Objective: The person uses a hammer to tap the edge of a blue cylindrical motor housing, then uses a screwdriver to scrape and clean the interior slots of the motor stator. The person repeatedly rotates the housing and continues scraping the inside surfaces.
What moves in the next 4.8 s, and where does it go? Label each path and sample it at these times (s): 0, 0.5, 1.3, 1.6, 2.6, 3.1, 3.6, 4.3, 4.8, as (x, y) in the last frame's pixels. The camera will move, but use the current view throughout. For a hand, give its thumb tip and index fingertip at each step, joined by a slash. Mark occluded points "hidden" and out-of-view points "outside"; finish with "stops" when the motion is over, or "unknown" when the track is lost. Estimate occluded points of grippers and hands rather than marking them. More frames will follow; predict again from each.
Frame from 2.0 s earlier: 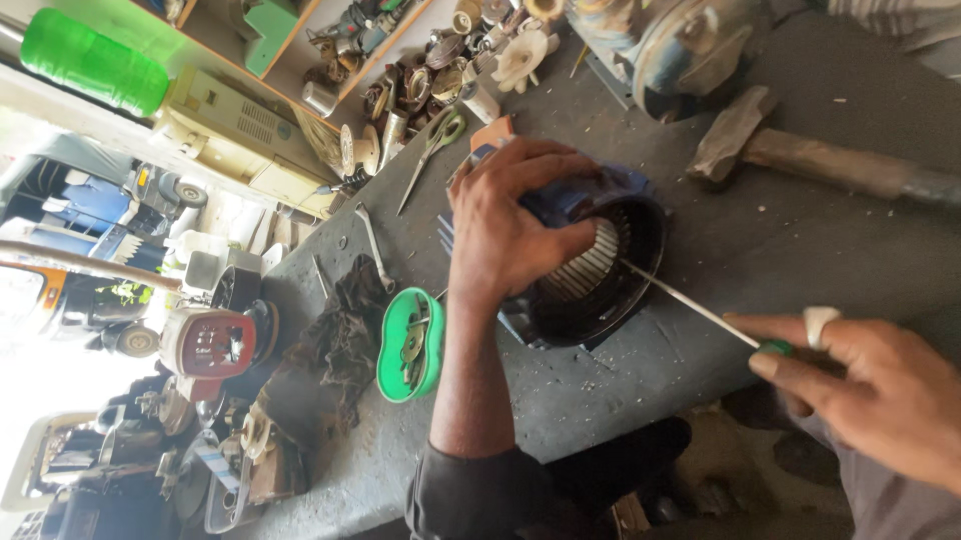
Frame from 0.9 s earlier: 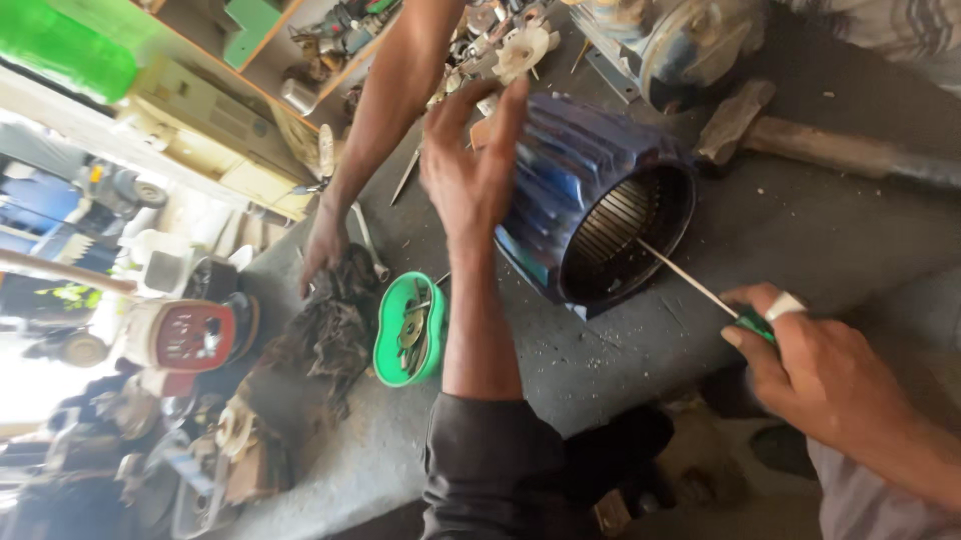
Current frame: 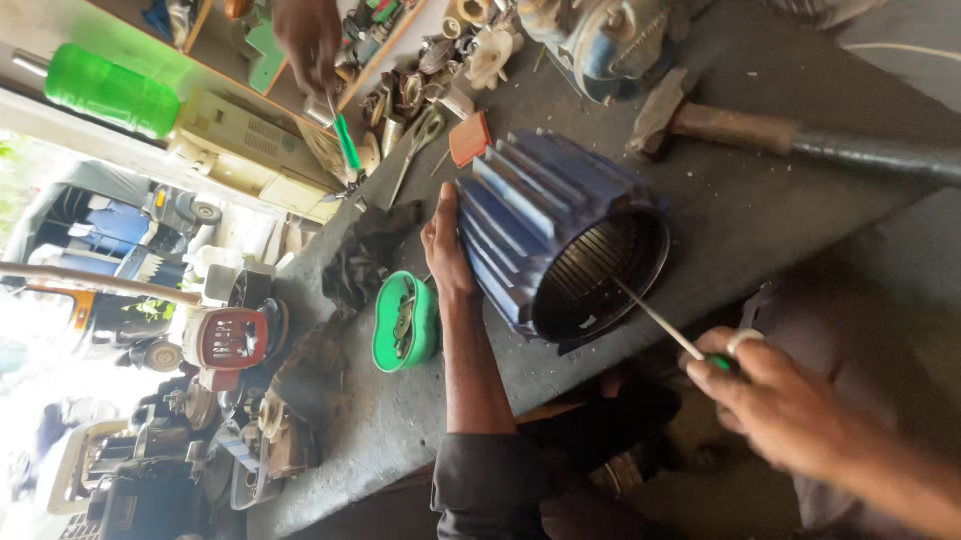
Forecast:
blue finned motor housing: (559, 237) (559, 214) (540, 234) (542, 228) (563, 221) (564, 235) (549, 227) (550, 224) (557, 229)
green-handled screwdriver: (691, 347) (681, 320) (696, 329) (677, 319) (692, 321) (694, 327) (684, 309) (675, 301) (672, 324)
left hand: (444, 188)/(475, 210) (448, 176)/(479, 201) (417, 196)/(454, 203) (428, 191)/(460, 203) (408, 192)/(432, 185) (431, 196)/(464, 205) (432, 190)/(461, 190) (428, 185)/(463, 196) (438, 194)/(467, 220)
right hand: (704, 363)/(708, 355) (682, 338)/(694, 335) (698, 338)/(713, 324) (693, 326)/(691, 346) (677, 345)/(676, 308) (708, 326)/(701, 351) (696, 322)/(711, 302) (679, 314)/(696, 305) (666, 345)/(684, 312)

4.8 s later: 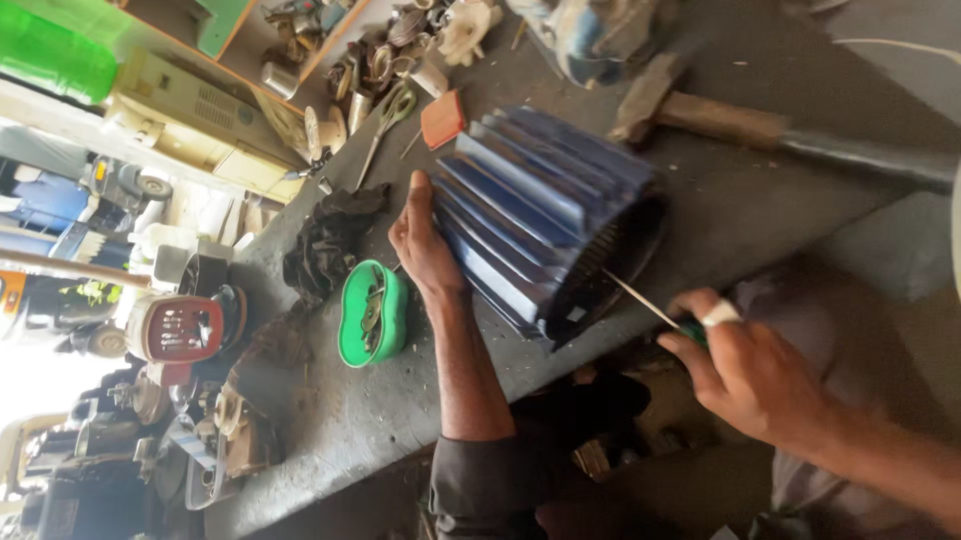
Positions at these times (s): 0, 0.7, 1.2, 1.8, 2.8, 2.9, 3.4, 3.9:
blue finned motor housing: (548, 222) (544, 216) (553, 221) (550, 212) (532, 195) (540, 201) (538, 194) (541, 210)
green-handled screwdriver: (671, 322) (673, 313) (676, 320) (652, 333) (635, 316) stops
left hand: (420, 184)/(451, 212) (404, 189)/(441, 206) (411, 180)/(445, 201) (401, 227)/(381, 223) (565, 223)/(567, 221) (565, 228)/(566, 228) (580, 230)/(570, 227) (594, 311)/(584, 301)
right hand: (666, 345)/(683, 310) (681, 338)/(689, 334) (688, 325)/(677, 354) (649, 353)/(664, 328) (640, 343)/(655, 309) (641, 344)/(655, 311) (642, 347)/(650, 320) (641, 349)/(642, 345)

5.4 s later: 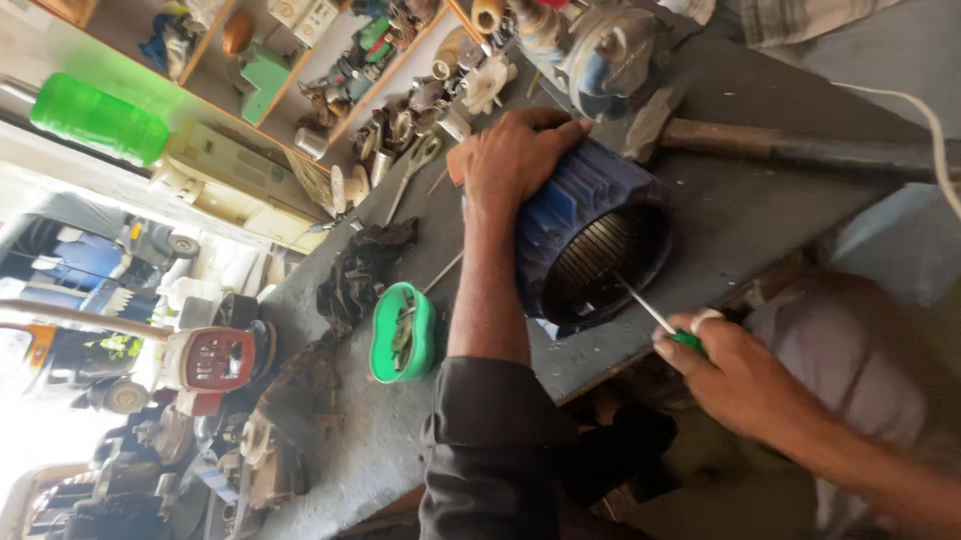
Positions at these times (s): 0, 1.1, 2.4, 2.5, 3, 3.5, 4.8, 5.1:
blue finned motor housing: (589, 233) (582, 228) (578, 233) (580, 230) (567, 241) (572, 222) (573, 228) (578, 228)
green-handled screwdriver: (665, 324) (652, 314) (684, 326) (679, 323) (641, 307) (653, 312) (706, 368) (697, 334)
left hand: (585, 121)/(568, 118) (562, 125)/(556, 123) (549, 129)/(547, 127) (544, 133)/(544, 130) (545, 144)/(552, 139) (560, 120)/(556, 118) stops
right hand: (656, 323)/(666, 308) (697, 360)/(701, 353) (693, 363)/(683, 310) (689, 362)/(696, 321) (688, 356)/(643, 295) (663, 344)/(656, 298) (727, 390)/(708, 379) (722, 380)/(709, 323)

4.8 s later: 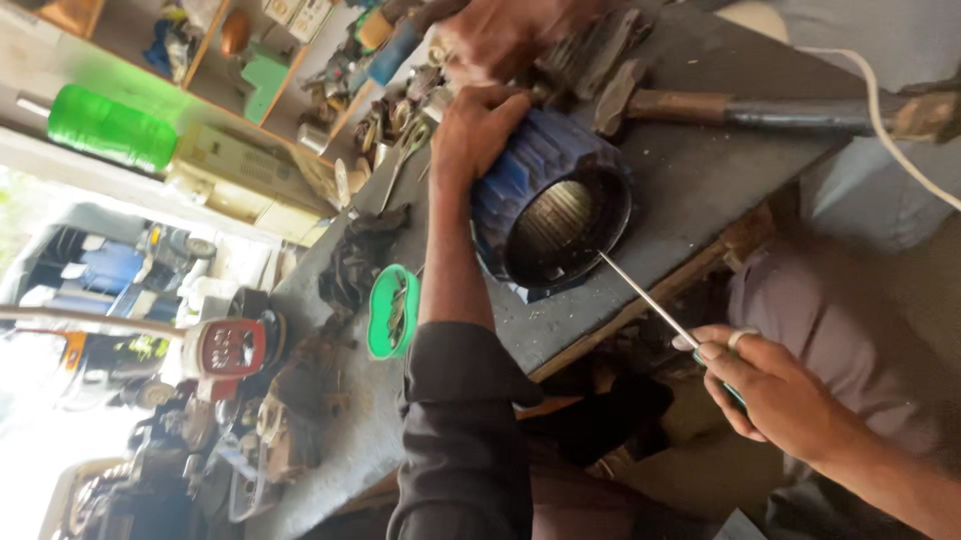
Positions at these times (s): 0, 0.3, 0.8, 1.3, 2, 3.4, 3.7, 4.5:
green-handled screwdriver: (679, 328) (666, 295) (647, 282) (628, 279) (629, 273) (610, 264) (608, 257) (616, 267)
right hand: (696, 347)/(683, 340) (689, 336)/(677, 285) (698, 339)/(659, 285) (660, 324)/(624, 275) (688, 328)/(645, 263) (659, 314)/(619, 249) (671, 317)/(623, 254) (639, 311)/(631, 269)

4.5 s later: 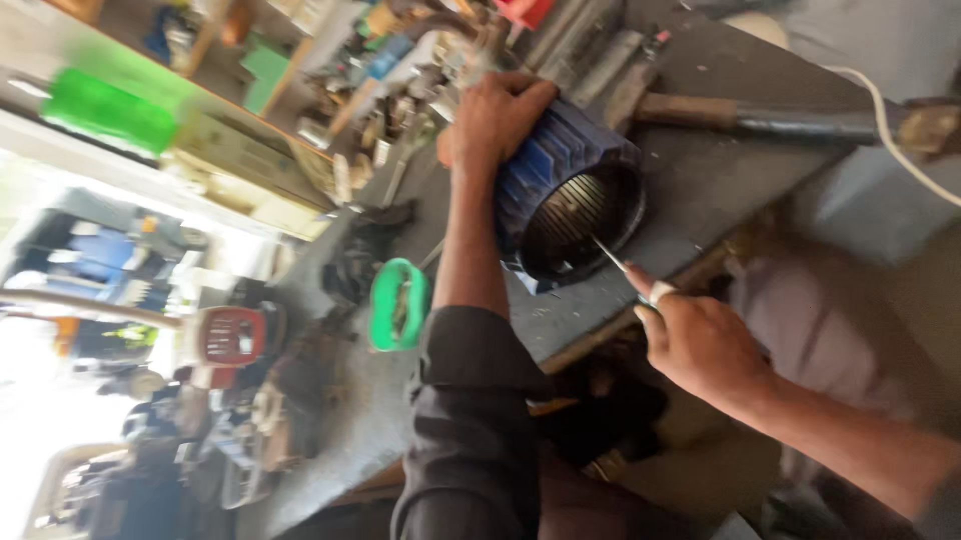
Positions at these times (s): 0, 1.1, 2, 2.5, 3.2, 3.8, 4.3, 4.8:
blue finned motor housing: (568, 192) (541, 195) (559, 193) (557, 193) (563, 191) (571, 195) (568, 191) (563, 165)
green-handled screwdriver: (626, 274) (737, 302) (689, 138) (701, 332) (694, 291) (689, 292) (621, 262) (655, 265)
left hand: (547, 96)/(542, 93) (575, 252)/(584, 232) (547, 220)/(531, 136) (522, 156)/(506, 119) (515, 153)/(509, 112) (517, 152)/(511, 112) (516, 154)/(511, 112) (481, 157)/(496, 120)
right hand: (648, 318)/(641, 277) (762, 366)/(742, 324) (705, 219)/(715, 162) (750, 388)/(733, 348) (724, 328)/(730, 310) (711, 314)/(708, 293) (647, 324)/(636, 276) (437, 245)/(473, 243)

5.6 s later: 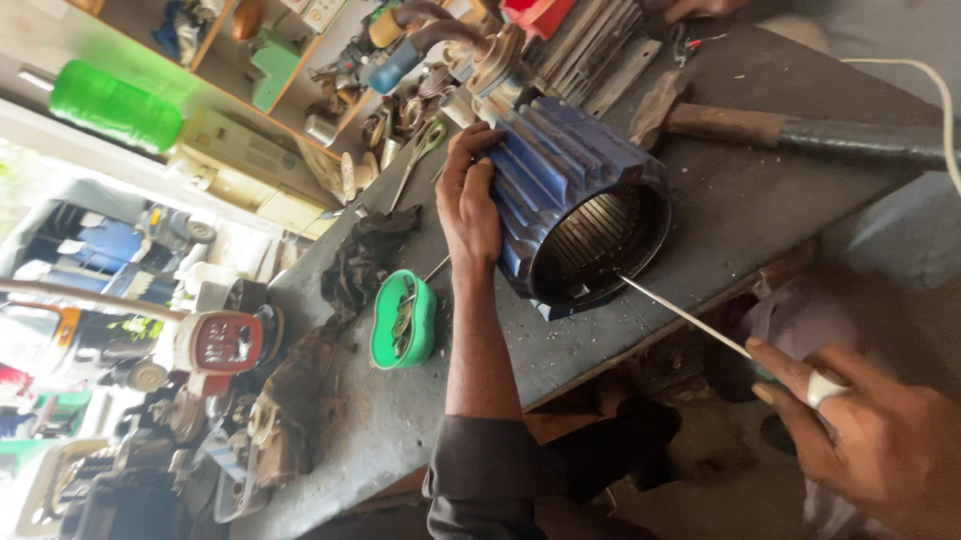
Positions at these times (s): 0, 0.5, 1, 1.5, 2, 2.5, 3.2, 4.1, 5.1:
blue finned motor housing: (577, 204) (574, 209) (570, 204) (557, 205) (576, 204) (560, 207) (559, 219) (570, 207) (567, 195)
green-handled screwdriver: (736, 347) (719, 317) (642, 268) (635, 271) (645, 268) (652, 290) (627, 280) (626, 259) (757, 134)
left hand: (480, 165)/(494, 134) (482, 172)/(495, 142) (478, 161)/(488, 135) (468, 158)/(480, 132) (474, 166)/(487, 138) (465, 171)/(482, 143) (468, 178)/(486, 152) (471, 170)/(486, 148) (540, 196)/(513, 130)
right hand: (756, 400)/(743, 350) (738, 366)/(743, 318) (690, 316)/(666, 270) (683, 327)/(670, 280) (671, 311)/(645, 253) (655, 316)/(648, 272) (649, 326)/(645, 311) (670, 323)/(645, 267) (745, 190)/(761, 125)

